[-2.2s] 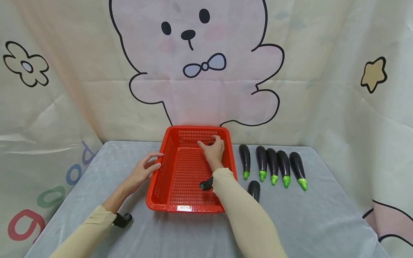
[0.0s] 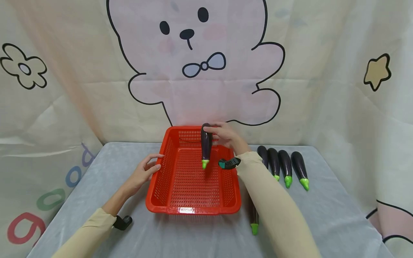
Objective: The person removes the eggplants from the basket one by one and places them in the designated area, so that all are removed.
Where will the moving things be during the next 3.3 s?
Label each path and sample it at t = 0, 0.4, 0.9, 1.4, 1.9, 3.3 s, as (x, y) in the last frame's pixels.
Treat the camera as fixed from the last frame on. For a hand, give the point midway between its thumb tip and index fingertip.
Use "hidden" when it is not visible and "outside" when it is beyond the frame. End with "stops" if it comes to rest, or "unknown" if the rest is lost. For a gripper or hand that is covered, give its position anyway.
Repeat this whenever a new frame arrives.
purple eggplant with green stem: (206, 145) (214, 138) (227, 139) (239, 146) (255, 151) (276, 195)
right hand: (208, 128) (218, 120) (233, 119) (246, 127) (264, 128) (278, 174)

